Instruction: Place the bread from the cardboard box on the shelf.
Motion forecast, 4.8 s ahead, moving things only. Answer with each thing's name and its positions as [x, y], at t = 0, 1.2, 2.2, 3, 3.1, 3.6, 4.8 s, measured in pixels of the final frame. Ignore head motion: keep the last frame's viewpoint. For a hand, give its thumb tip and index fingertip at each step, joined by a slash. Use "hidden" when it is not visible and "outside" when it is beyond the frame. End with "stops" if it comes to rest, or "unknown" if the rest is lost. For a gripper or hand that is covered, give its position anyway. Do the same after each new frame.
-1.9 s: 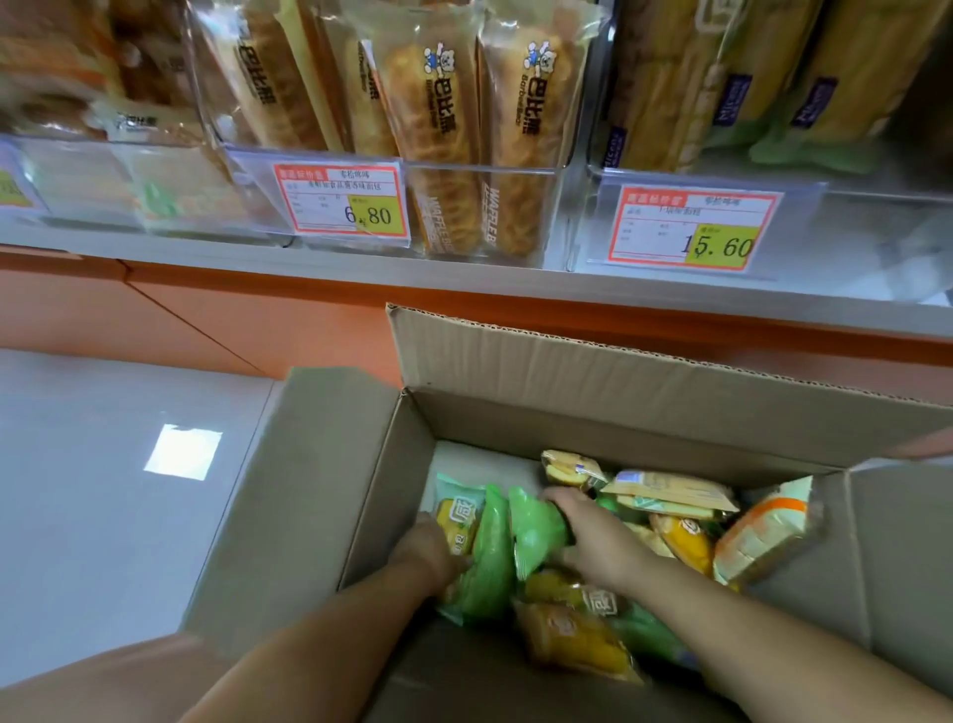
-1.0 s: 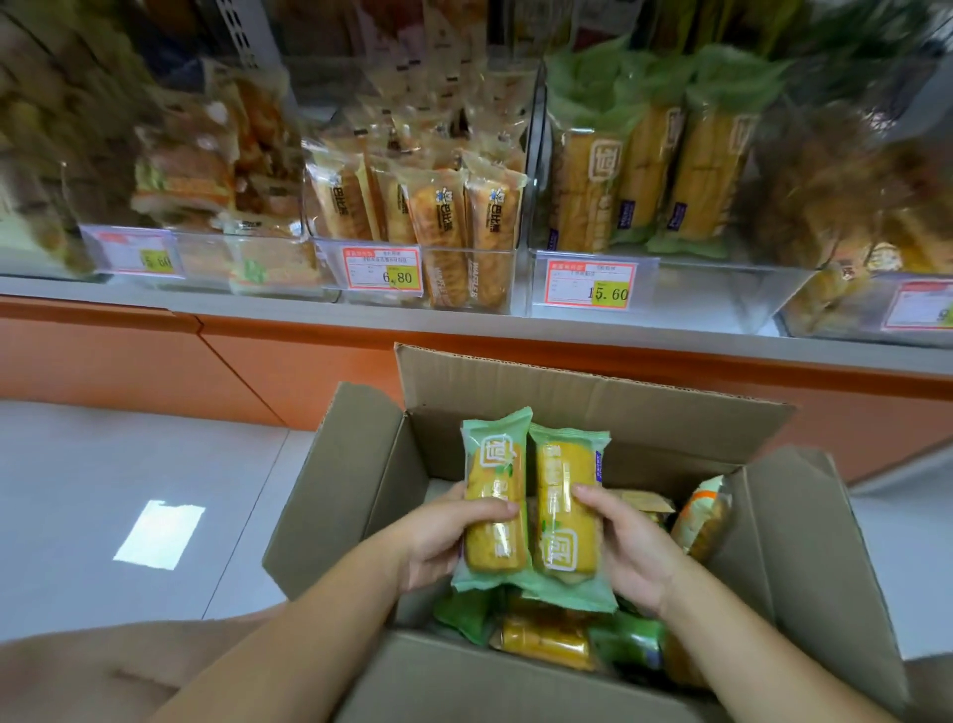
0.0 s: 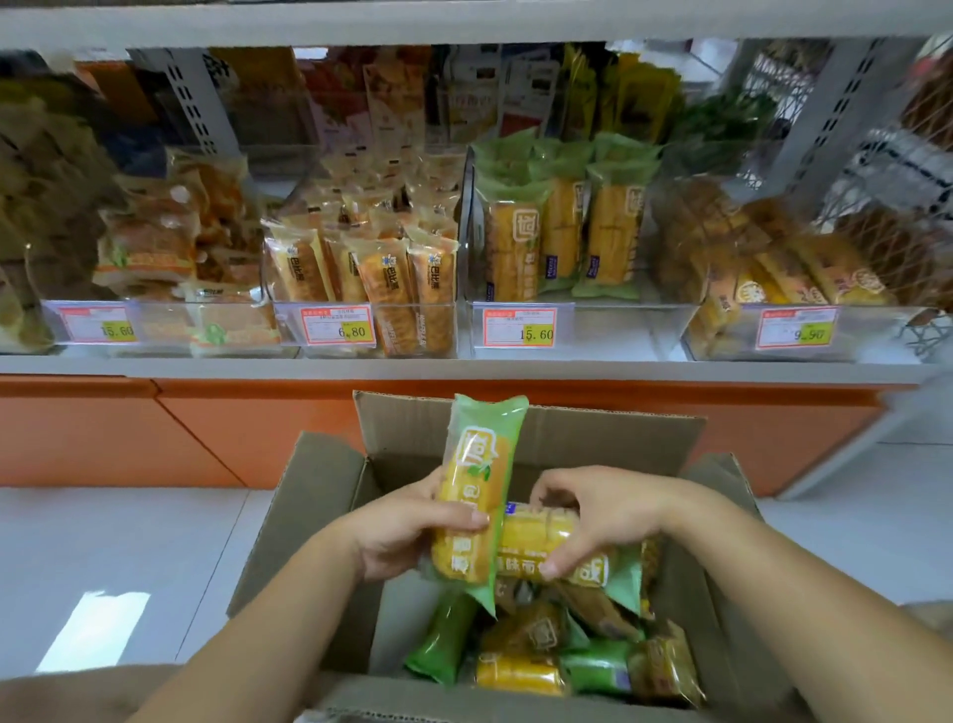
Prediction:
green-wrapped bread: [476, 499] [431, 281] [448, 283] [528, 252] [575, 203] [632, 255] [622, 263]
green-wrapped bread: [558, 549] [637, 176] [567, 260] stops
left hand: [490, 533]/[493, 479] [467, 313]/[426, 254] [486, 303]/[442, 252] [554, 272]/[524, 217] [542, 256]/[512, 194] [483, 296]/[472, 238] [485, 403]/[494, 370]
right hand: [542, 570]/[530, 509] [602, 210]/[630, 169] [560, 270]/[577, 243] [561, 211]/[571, 164] [625, 166]/[636, 130] [639, 230]/[649, 186] [569, 368]/[553, 346]

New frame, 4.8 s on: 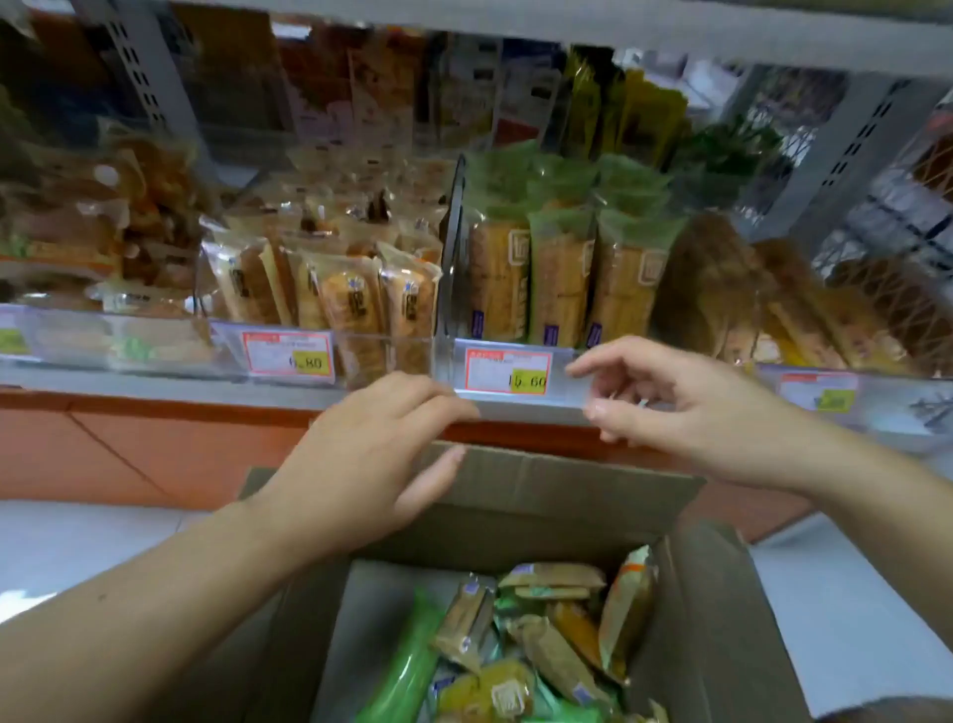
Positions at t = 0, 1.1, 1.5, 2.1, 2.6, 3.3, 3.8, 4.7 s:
green-wrapped bread: [405, 663] [402, 671] [359, 681] [423, 641] [429, 625] [438, 640] [415, 620] [367, 333]
green-wrapped bread: hidden outside [511, 698] [520, 665] [531, 651] [524, 712] [492, 608] [526, 262]
left hand: [461, 469]/[474, 425] [410, 698]/[384, 646] [379, 693]/[356, 644] [451, 619]/[449, 613] [424, 640]/[450, 628] [454, 668]/[472, 629] [440, 632]/[448, 605] [399, 377]/[377, 300]
right hand: [568, 441]/[548, 407] outside/[540, 686] [506, 722]/[497, 646] [517, 650]/[479, 650] [530, 664]/[493, 620] outside/[487, 638] [524, 607]/[525, 565] [535, 246]/[557, 179]

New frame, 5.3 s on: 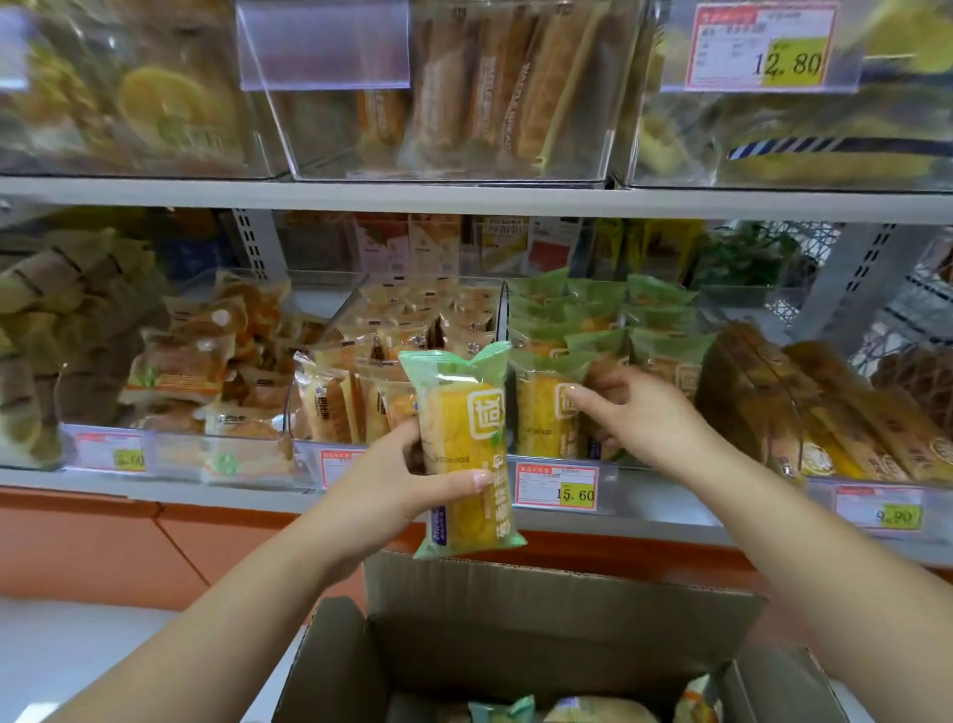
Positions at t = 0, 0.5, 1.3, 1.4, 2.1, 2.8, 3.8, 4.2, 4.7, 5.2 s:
green-wrapped bread: [463, 450] [649, 337] [613, 423] [618, 426] [621, 434] stops
green-wrapped bread: hidden hidden hidden hidden outside outside [616, 668] [820, 370] [692, 434] [685, 451]
left hand: [488, 478]/[471, 427] [565, 383]/[542, 322] [531, 419]/[530, 369] [532, 424]/[531, 368] outside outside outside/[619, 665] [632, 444]/[628, 380] [611, 428]/[611, 364] [616, 440]/[619, 383]
right hand: [563, 389]/[586, 386] [668, 332]/[656, 307] [617, 428]/[632, 394] [625, 425]/[645, 380] outside outside [631, 647]/[645, 600] [831, 363]/[919, 292] [691, 407]/[692, 357] [738, 392]/[737, 346]

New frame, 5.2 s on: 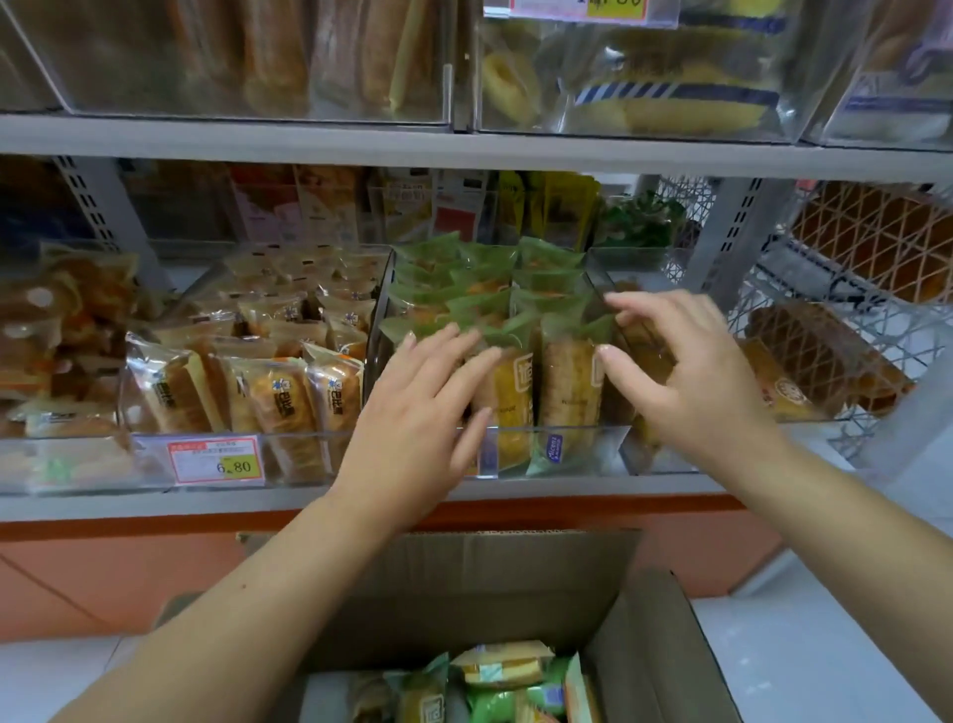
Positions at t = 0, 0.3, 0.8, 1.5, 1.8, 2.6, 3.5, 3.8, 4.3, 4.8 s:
green-wrapped bread: [423, 696] [423, 696] [423, 696] [423, 696] [423, 696] outside outside outside [356, 605] [305, 416]
green-wrapped bread: [514, 701] [514, 701] [514, 701] [498, 704] [472, 692] outside outside outside [518, 571] [446, 361]
left hand: [489, 407]/[491, 349] [439, 662]/[460, 626] outside/[398, 677] outside/[377, 665] outside/[370, 702] outside [415, 694]/[425, 682] [413, 720]/[432, 694] [350, 573]/[389, 525] [310, 386]/[347, 376]
right hand: [598, 349]/[599, 304] [563, 631]/[547, 632] outside/[493, 709] outside/[490, 707] outside/[482, 664] [462, 695]/[453, 707] outside/[501, 698] outside/[494, 660] [564, 557]/[580, 451] [449, 345]/[468, 291]

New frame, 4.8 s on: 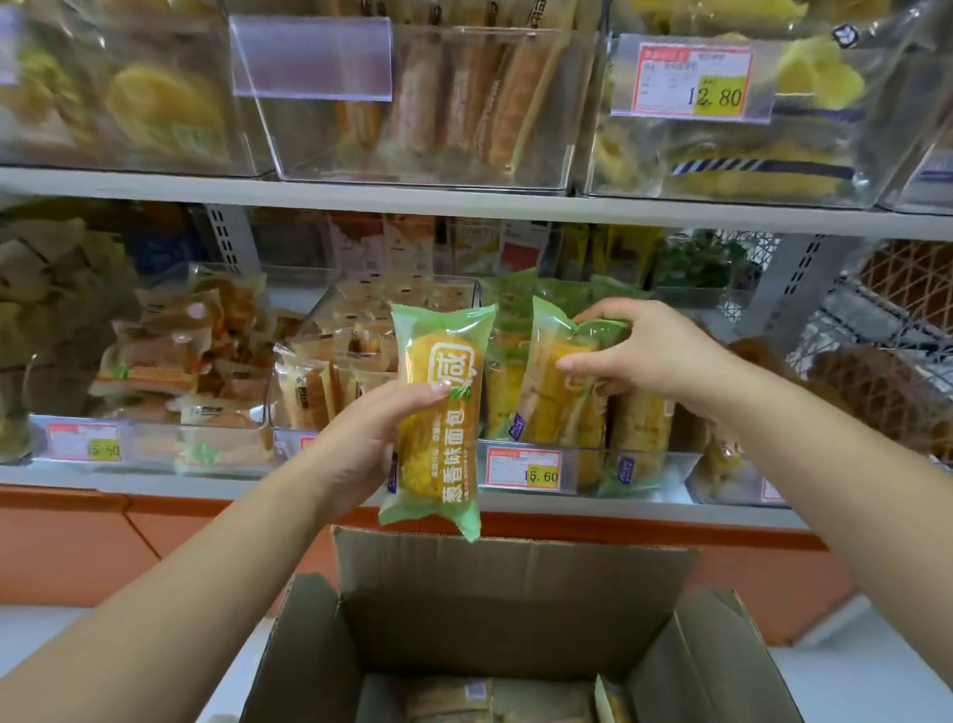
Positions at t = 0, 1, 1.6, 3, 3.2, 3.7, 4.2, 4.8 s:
green-wrapped bread: [439, 417] [516, 422] [636, 378] [646, 420] [619, 430] stops
green-wrapped bread: [551, 380] hidden [556, 410] [603, 416] [543, 416] stops
left hand: [447, 393]/[462, 388] [529, 389]/[537, 388] [590, 366]/[577, 346] [615, 401]/[610, 366] [608, 393]/[607, 344] [485, 718]/[483, 685] outside outside
right hand: [551, 367]/[564, 321] [554, 360]/[539, 344] [644, 374]/[685, 271] [618, 434]/[621, 382] [635, 426]/[641, 361] [594, 701]/[582, 694] outside outside/[543, 721]

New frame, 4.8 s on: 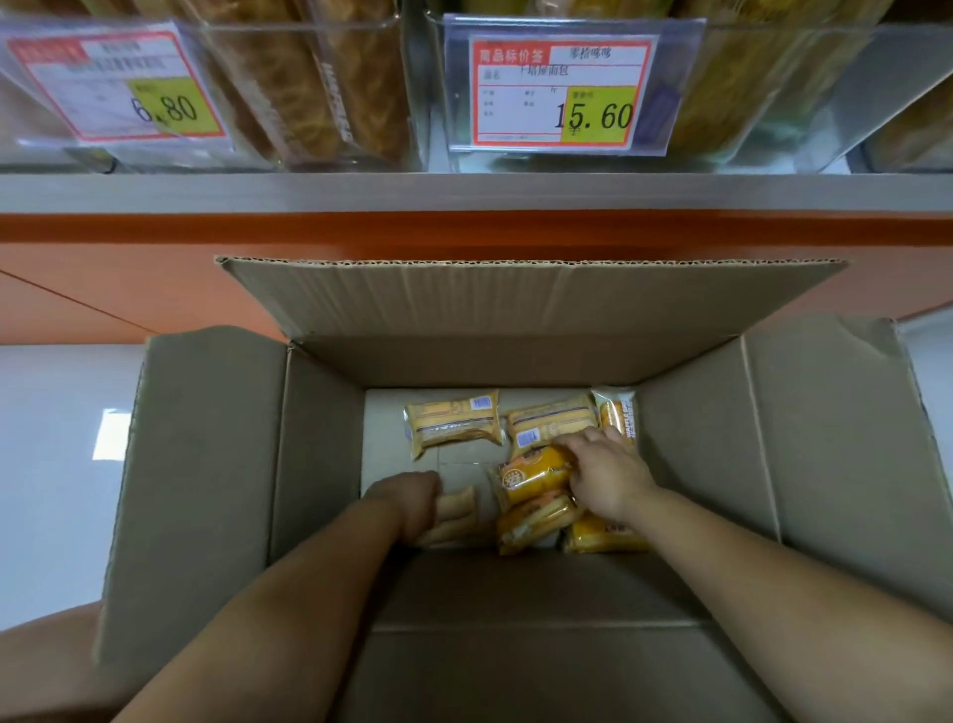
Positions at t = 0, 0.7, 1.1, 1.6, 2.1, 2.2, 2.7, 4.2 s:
small orange cake packet: [451, 511] [426, 487] [446, 440] [481, 469] [514, 478] [556, 465] hidden hidden
small orange cake packet: [551, 423] [540, 423] [532, 438] [539, 439] [570, 428] [596, 407] outside outside
left hand: [439, 509]/[443, 494] [414, 455]/[438, 454] [464, 425]/[475, 444] [490, 438]/[512, 432] [537, 459]/[538, 410] [567, 451]/[564, 383] outside unknown
right hand: [573, 466]/[550, 427] [542, 430]/[537, 396] [534, 418]/[514, 432] [545, 483]/[525, 427] [581, 460]/[557, 410] [609, 445]/[590, 391] outside outside

